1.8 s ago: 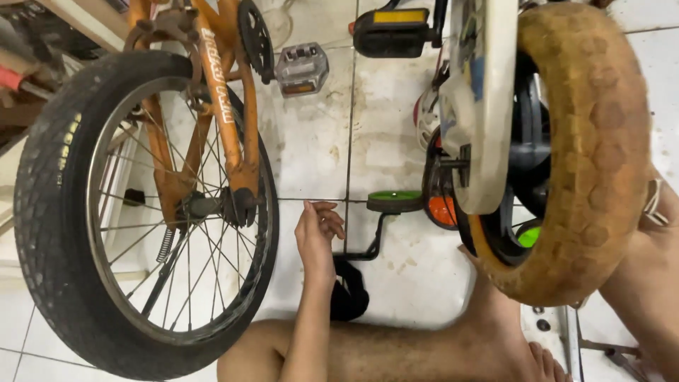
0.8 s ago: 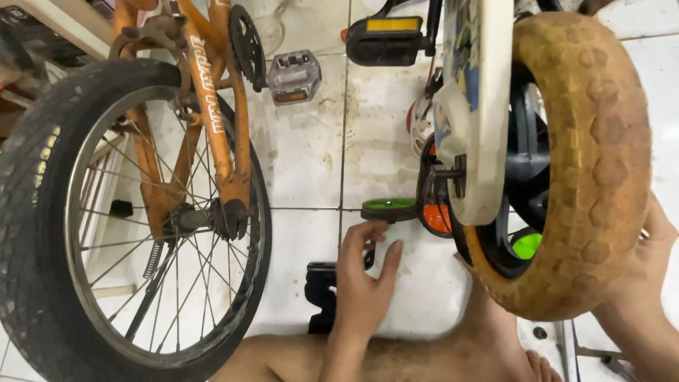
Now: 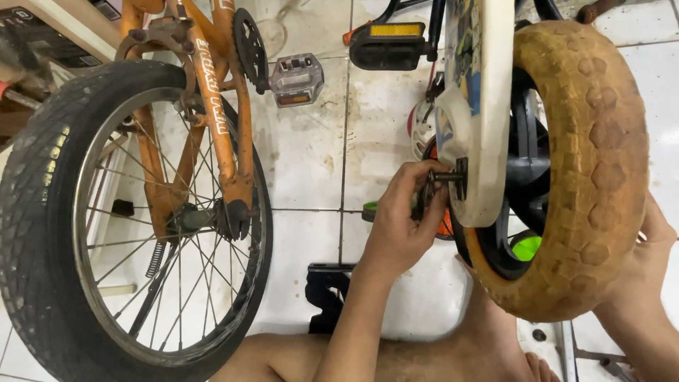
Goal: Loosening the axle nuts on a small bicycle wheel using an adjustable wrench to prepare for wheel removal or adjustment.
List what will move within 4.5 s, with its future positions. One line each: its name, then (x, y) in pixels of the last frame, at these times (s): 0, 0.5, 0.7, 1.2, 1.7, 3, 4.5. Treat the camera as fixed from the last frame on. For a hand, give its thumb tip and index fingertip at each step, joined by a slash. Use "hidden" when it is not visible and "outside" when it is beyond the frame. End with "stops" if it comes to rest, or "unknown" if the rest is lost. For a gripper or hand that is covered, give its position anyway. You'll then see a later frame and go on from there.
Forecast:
silver adjustable wrench: (641, 237) (636, 239) (637, 239) (538, 334) (622, 277) (607, 343) (633, 325)
left hand: (444, 198)/(445, 169) (442, 197)/(441, 173) (442, 208)/(438, 178) (416, 221)/(420, 190) (463, 233)/(454, 207) (458, 190)/(445, 171) (433, 187)/(455, 195)
right hand: (576, 230)/(600, 188) (572, 227)/(591, 187) (574, 226)/(593, 183) (562, 252)/(581, 228) (617, 232)/(586, 238) (519, 359)/(587, 265) (524, 339)/(573, 253)

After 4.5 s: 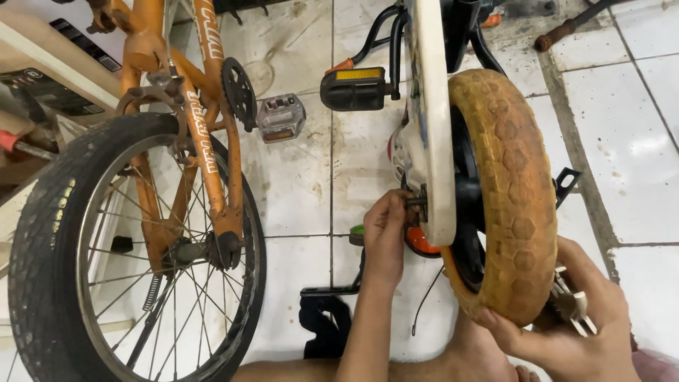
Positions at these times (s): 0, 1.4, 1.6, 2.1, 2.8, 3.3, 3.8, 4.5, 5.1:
small bicycle with tan tire and white chain guard: (451, 122) (454, 122) (453, 125) (464, 124) (458, 100) (459, 69) (461, 72) (466, 47) (458, 59)
silver adjustable wrench: (568, 301) (563, 308) (558, 306) (556, 309) (594, 233) (573, 207) (559, 187) (546, 194) (544, 195)
left hand: (399, 197)/(419, 203) (461, 260)/(427, 205) (465, 255)/(427, 203) (465, 250)/(430, 200) (464, 248)/(426, 207) (423, 237)/(416, 206) (421, 241)/(399, 220) (422, 222)/(411, 181) (394, 192)/(402, 185)
right hand: (484, 324)/(518, 245) (479, 327)/(513, 245) (477, 325)/(514, 239) (491, 332)/(510, 245) (533, 223)/(561, 173) (526, 212)/(527, 173) (528, 215)/(539, 191) (555, 203)/(556, 193) (546, 206)/(549, 199)

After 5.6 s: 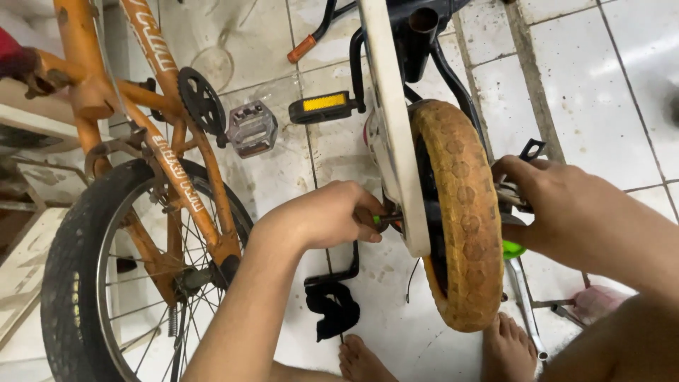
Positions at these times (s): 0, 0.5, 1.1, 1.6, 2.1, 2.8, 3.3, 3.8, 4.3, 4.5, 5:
silver adjustable wrench: (509, 197) (499, 200) (507, 194) (523, 172) (512, 163) (503, 173) (507, 174) (507, 174) (507, 180) (506, 179) (503, 186)
left hand: (367, 241)/(378, 222) (373, 246)/(372, 222) (382, 241)/(375, 225) (381, 230)/(373, 231) (405, 253)/(381, 223) (416, 245)/(383, 224) (395, 256)/(382, 238) (423, 234)/(401, 222) (410, 167)/(378, 116) (402, 170)/(381, 124) (399, 119)/(383, 99)
right hand: (510, 233)/(501, 178) (497, 245)/(495, 178) (506, 232)/(500, 172) (501, 245)/(514, 174) (489, 223)/(492, 160) (484, 219)/(491, 162) (481, 219)/(496, 167) (482, 219)/(495, 166) (483, 219)/(497, 166) (487, 209)/(496, 167) (473, 209)/(491, 182)

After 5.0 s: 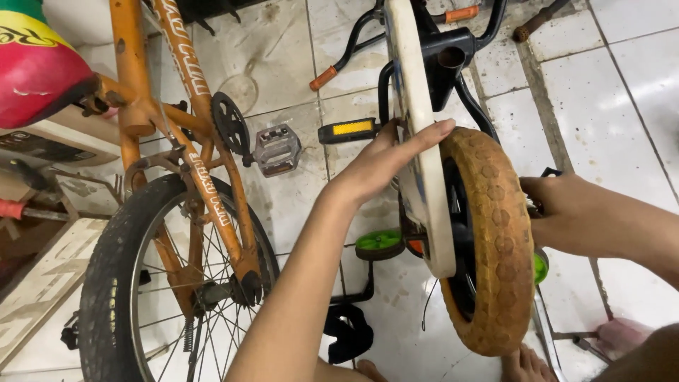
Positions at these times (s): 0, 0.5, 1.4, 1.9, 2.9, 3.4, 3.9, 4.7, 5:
silver adjustable wrench: (532, 206) (535, 200) (536, 189) (537, 183) (544, 205) (546, 206) (551, 212) stops
left hand: (446, 136)/(417, 118) (454, 185)/(422, 143) (414, 256)/(403, 231) (420, 252)/(403, 240) (425, 242)/(404, 220) (426, 244)/(406, 230) (423, 243)/(414, 239) (424, 239)/(418, 233) (428, 238)/(423, 233)
right hand: (502, 226)/(518, 202) (509, 218)/(519, 193) (513, 223)/(523, 194) (520, 192)/(530, 204) (539, 234)/(536, 224) (547, 237)/(541, 232) (542, 234)/(542, 236) stops

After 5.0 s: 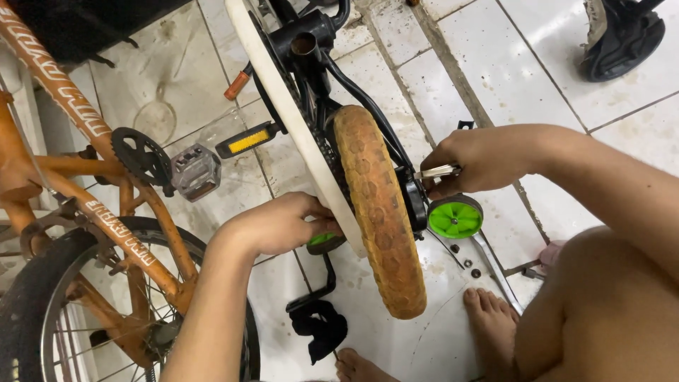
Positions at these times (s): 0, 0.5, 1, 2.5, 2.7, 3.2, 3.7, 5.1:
silver adjustable wrench: (439, 172) (439, 171) (441, 168) (448, 174) (450, 164) (444, 173) (444, 181) (396, 134)
left hand: (335, 228)/(339, 223) (334, 229)/(336, 222) (323, 232)/(334, 233) (308, 254)/(319, 234) (313, 258)/(320, 231) (328, 250)/(318, 230) (326, 256)/(312, 232) (274, 126)/(265, 127)
right hand: (434, 191)/(443, 196) (435, 191)/(441, 194) (435, 194)/(440, 187) (440, 196)/(434, 186) (440, 188)/(436, 181) (440, 196)/(425, 186) (441, 200)/(430, 194) (385, 150)/(381, 124)

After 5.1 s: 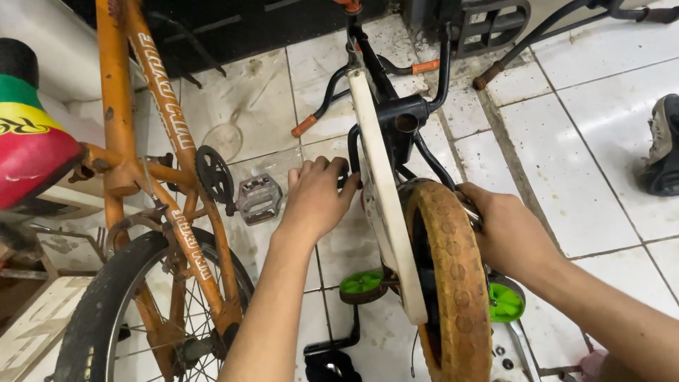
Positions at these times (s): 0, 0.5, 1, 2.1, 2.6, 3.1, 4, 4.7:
small bicycle with tan tire and white chain guard: (403, 175) (427, 176) (449, 177) (433, 187) (429, 192) (454, 184) (446, 180) (473, 171)
silver adjustable wrench: (470, 212) hidden hidden hidden (502, 186) (571, 165) (488, 248) (540, 249)
left hand: (358, 176)/(344, 172) (377, 187)/(370, 188) (408, 193)/(394, 206) (421, 205)/(398, 219) (421, 209)/(397, 227) (427, 214)/(402, 228) (363, 181)/(369, 186) (404, 198)/(405, 169)
right hand: (458, 225)/(456, 198) (484, 207)/(476, 189) (509, 207)/(498, 188) (476, 330)/(449, 211) (471, 325)/(455, 208) (538, 187)/(538, 168) (511, 259)/(492, 192) (514, 242)/(514, 197)

